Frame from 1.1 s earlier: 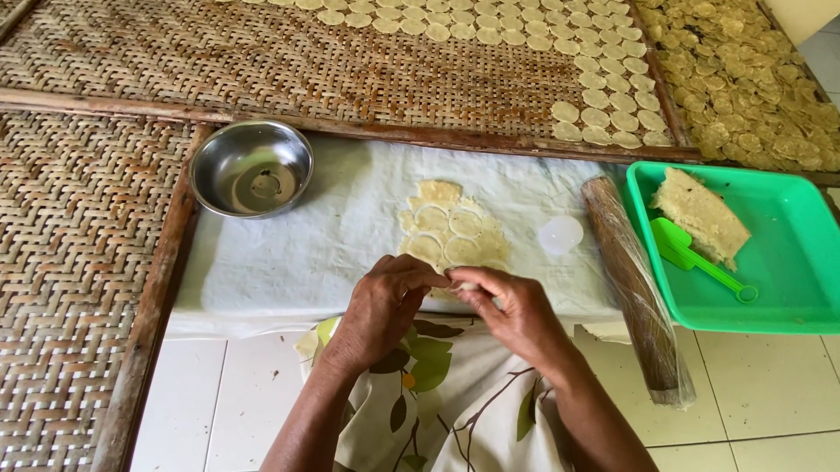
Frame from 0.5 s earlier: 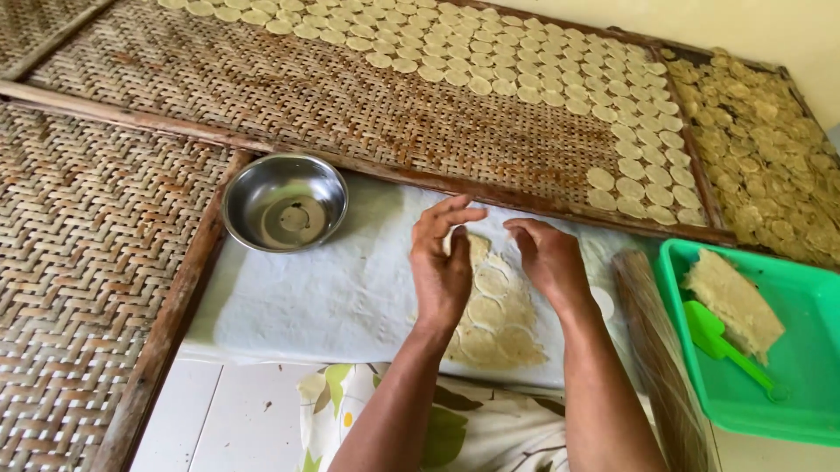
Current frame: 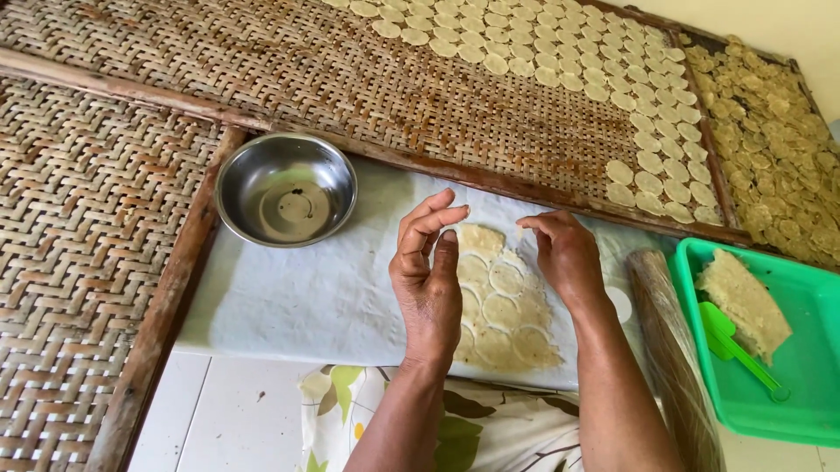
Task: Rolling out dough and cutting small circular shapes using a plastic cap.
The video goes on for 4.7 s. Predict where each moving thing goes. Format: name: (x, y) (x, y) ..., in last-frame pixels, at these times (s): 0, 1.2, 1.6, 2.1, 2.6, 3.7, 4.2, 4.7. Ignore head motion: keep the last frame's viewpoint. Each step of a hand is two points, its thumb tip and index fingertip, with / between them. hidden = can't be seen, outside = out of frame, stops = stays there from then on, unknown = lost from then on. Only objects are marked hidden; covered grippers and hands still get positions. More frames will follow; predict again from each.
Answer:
left hand: (450, 233)/(463, 209) (469, 228)/(486, 210) (463, 229)/(484, 213) (464, 229)/(481, 211) (467, 231)/(484, 211) (477, 231)/(492, 213) stops
right hand: (538, 236)/(522, 228) (531, 224)/(521, 206) (516, 230)/(512, 214) (500, 230)/(498, 226) (512, 229)/(508, 228) (498, 229)/(496, 221) (510, 227)/(488, 219) (498, 232)/(491, 220)

